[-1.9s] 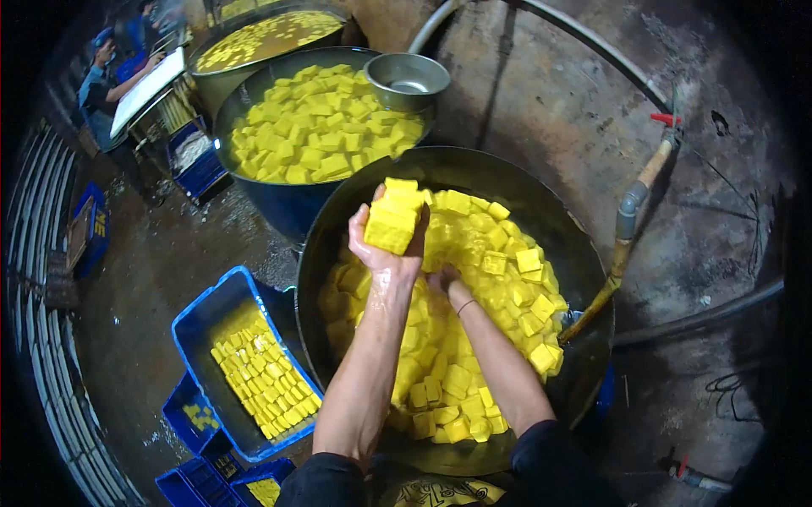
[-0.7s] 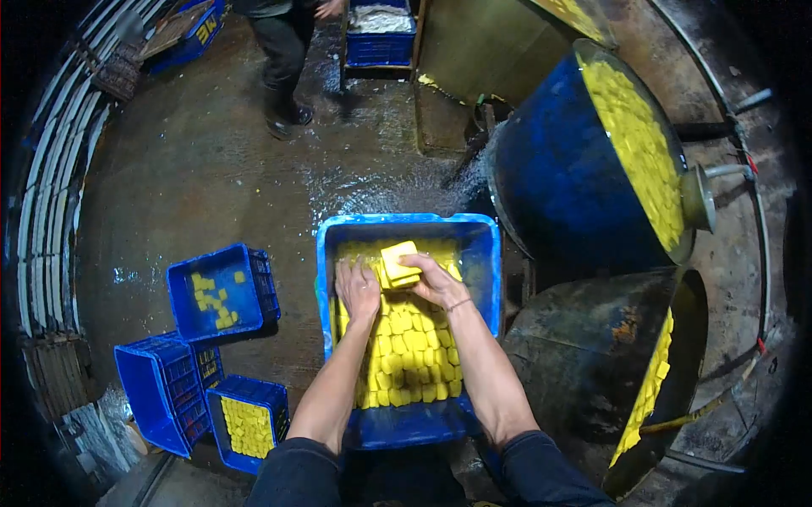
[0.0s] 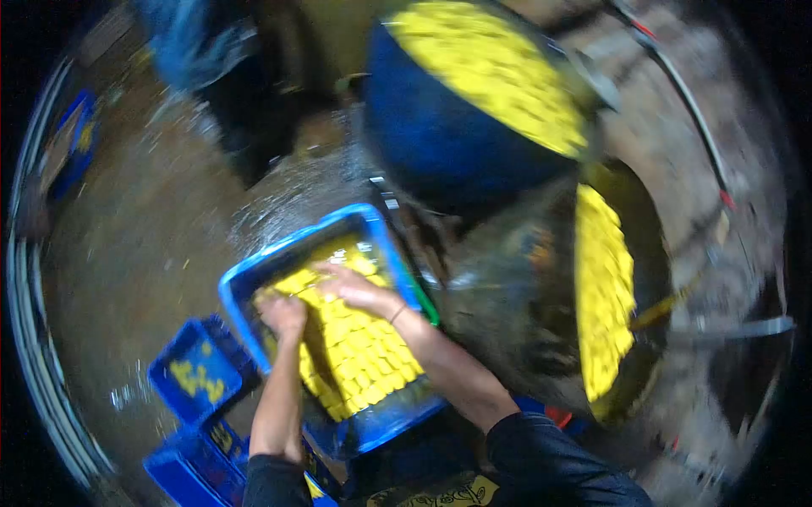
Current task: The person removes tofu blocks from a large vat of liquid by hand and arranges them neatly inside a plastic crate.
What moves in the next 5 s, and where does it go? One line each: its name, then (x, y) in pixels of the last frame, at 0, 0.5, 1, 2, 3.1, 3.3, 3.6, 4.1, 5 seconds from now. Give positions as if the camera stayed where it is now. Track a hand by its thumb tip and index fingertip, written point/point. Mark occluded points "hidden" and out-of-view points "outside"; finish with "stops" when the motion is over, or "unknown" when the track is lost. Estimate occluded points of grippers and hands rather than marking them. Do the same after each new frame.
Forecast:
stack of yellow tofu blocks: hidden hidden (616, 327) (621, 272) (516, 268) (490, 317) (377, 308) (322, 262) hidden
left hand: (297, 294)/(275, 286) (594, 326)/(600, 319) (590, 331)/(594, 318) (609, 254)/(613, 256) (496, 255)/(513, 245) (453, 290)/(473, 283) (343, 287)/(368, 277) (314, 296)/(311, 279) (594, 325)/(605, 313)
right hand: (321, 289)/(317, 271) (611, 349)/(609, 334) (619, 330)/(613, 321) (630, 275)/(629, 263) (604, 325)/(600, 290) (505, 353)/(519, 288) (378, 319)/(364, 297) (313, 267)/(333, 249) (601, 339)/(602, 325)

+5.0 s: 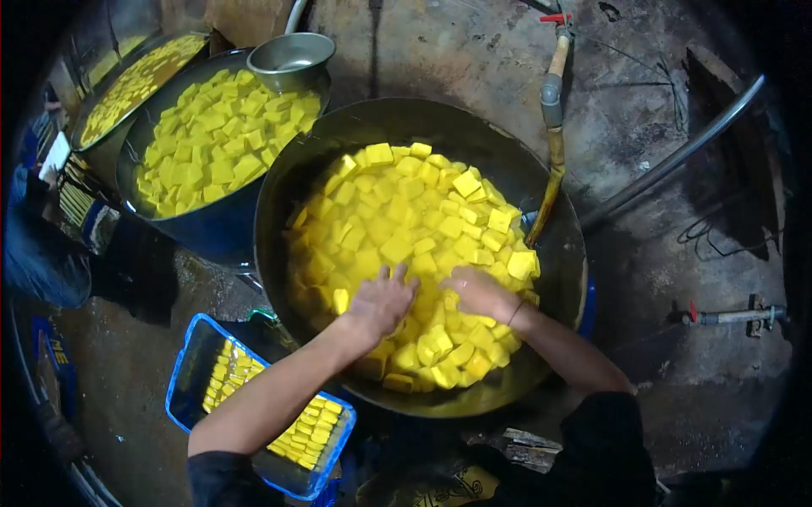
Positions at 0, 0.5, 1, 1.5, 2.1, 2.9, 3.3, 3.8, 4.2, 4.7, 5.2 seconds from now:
stack of yellow tofu blocks: hidden (443, 212) (412, 211) (387, 209) (209, 314) (313, 428) hidden hidden hidden hidden hidden
left hand: (394, 307)/(407, 283) (392, 281)/(391, 276) (388, 205)/(396, 204) (368, 202)/(378, 188) (186, 325)/(184, 291) (291, 427)/(306, 422) (283, 399)/(278, 398) (419, 299)/(413, 290) (408, 294)/(406, 286) (372, 204)/(383, 202) (380, 202)/(392, 191)
right hand: (455, 297)/(444, 282) (438, 228)/(431, 219) (432, 213)/(427, 201) (390, 198)/(385, 182) (327, 299)/(306, 279) (310, 436)/(312, 414) (298, 452)/(283, 431) (446, 282)/(440, 253) (419, 208)/(414, 201) (427, 211)/(421, 195) (402, 201)/(405, 183)

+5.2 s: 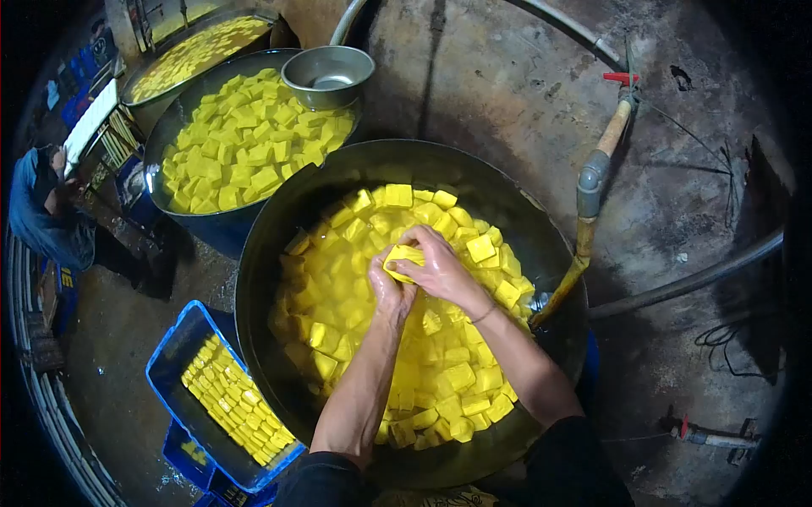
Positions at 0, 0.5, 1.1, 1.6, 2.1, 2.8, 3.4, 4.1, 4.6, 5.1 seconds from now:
stack of yellow tofu blocks: (403, 262) (303, 238) (217, 433) (235, 453) hidden hidden hidden hidden hidden hidden
stack of yellow tofu blocks: hidden hidden hidden hidden hidden (459, 311) (436, 244) (396, 270) (214, 275) (211, 425)
left hand: (381, 251)/(397, 242) (264, 231)/(287, 214) (209, 408)/(214, 394) (210, 444)/(227, 436) (212, 400)/(202, 388) (401, 352)/(416, 345) (408, 294)/(412, 284) (384, 256)/(397, 250) (185, 273)/(195, 248) (209, 408)/(211, 391)
right hand: (395, 264)/(405, 244) (411, 327)/(412, 307) (215, 463)/(194, 430) (231, 455)/(237, 445) (221, 463)/(216, 442) (460, 319)/(452, 312) (440, 255)/(440, 237) (397, 259)/(408, 243) (384, 335)/(389, 313) (212, 461)/(195, 429)

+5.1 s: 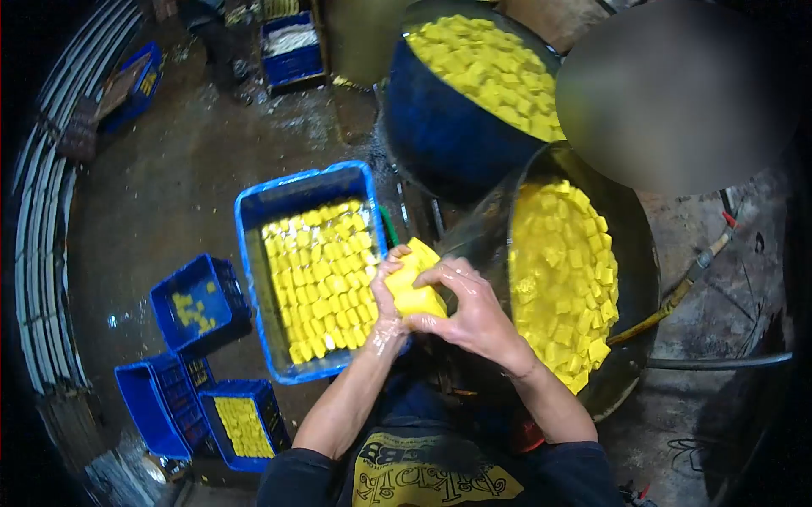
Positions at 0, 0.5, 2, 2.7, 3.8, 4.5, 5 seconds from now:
stack of yellow tofu blocks: (415, 281) (339, 295) hidden hidden hidden hidden hidden
stack of yellow tofu blocks: hidden hidden (589, 264) (619, 253) (498, 233) (258, 309) (341, 314)
left hand: (395, 265)/(407, 249) (312, 278)/(337, 282) (546, 277)/(550, 261) (575, 235)/(582, 240) (436, 214)/(455, 194) (255, 297)/(280, 289) (318, 307)/(312, 298)
right hand: (419, 321)/(426, 274) (329, 294)/(336, 288) (576, 258)/(575, 254) (593, 257)/(593, 250) (522, 298)/(517, 264) (277, 307)/(283, 307) (344, 317)/(348, 300)

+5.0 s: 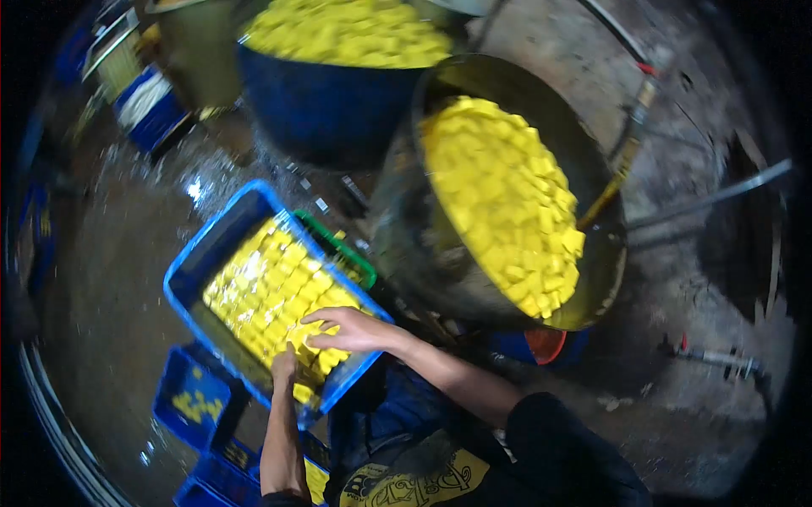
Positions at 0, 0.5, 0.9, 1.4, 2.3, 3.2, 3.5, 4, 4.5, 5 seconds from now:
stack of yellow tofu blocks: hidden hidden (532, 206) (498, 177) (497, 141) (363, 265) (315, 315) (309, 319) hidden hidden
left hand: (291, 340)/(282, 334) (494, 233)/(491, 230) (494, 223)/(493, 216) (501, 186)/(496, 171) (479, 129)/(488, 123) (336, 250)/(343, 230) (269, 303)/(302, 276) (288, 311)/(304, 315) (511, 180)/(510, 167) (479, 204)/(475, 203)
right hand: (315, 347)/(310, 326) (521, 260)/(517, 257) (532, 217)/(526, 204) (502, 170)/(497, 161) (510, 124)/(494, 123) (367, 287)/(355, 218) (309, 325)/(292, 299) (298, 324)/(311, 298) (534, 226)/(530, 210) (536, 216)/(529, 203)

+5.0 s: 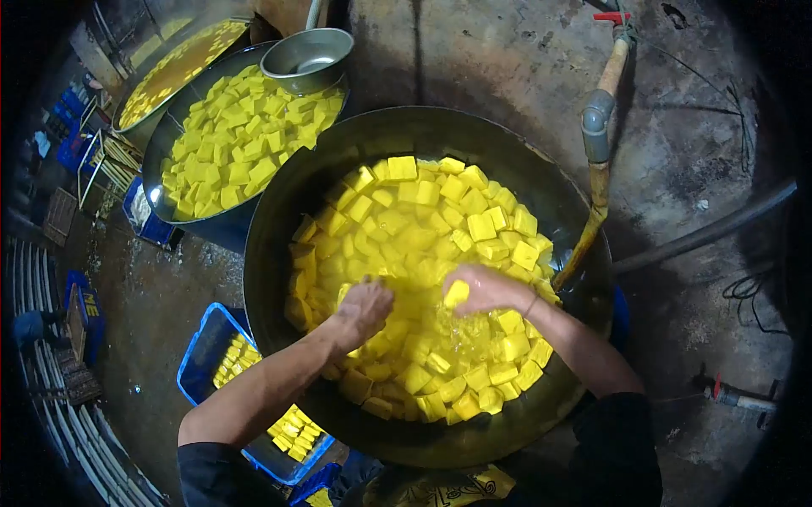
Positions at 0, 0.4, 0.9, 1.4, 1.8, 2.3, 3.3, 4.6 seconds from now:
stack of yellow tofu blocks: (457, 293) (442, 272) (423, 246) (359, 234) (194, 312) (240, 426) hidden hidden
left hand: (380, 313)/(378, 311) (393, 288)/(393, 285) (397, 232)/(413, 228) (330, 230)/(343, 212) (175, 318)/(173, 289) (229, 407)/(233, 389) (270, 413)/(251, 405) (446, 307)/(440, 292)
right hand: (458, 312)/(452, 291) (434, 243)/(431, 233) (422, 254)/(424, 240) (390, 231)/(393, 224) (348, 315)/(341, 297) (238, 447)/(207, 404) (240, 447)/(232, 425) (416, 227)/(415, 209)

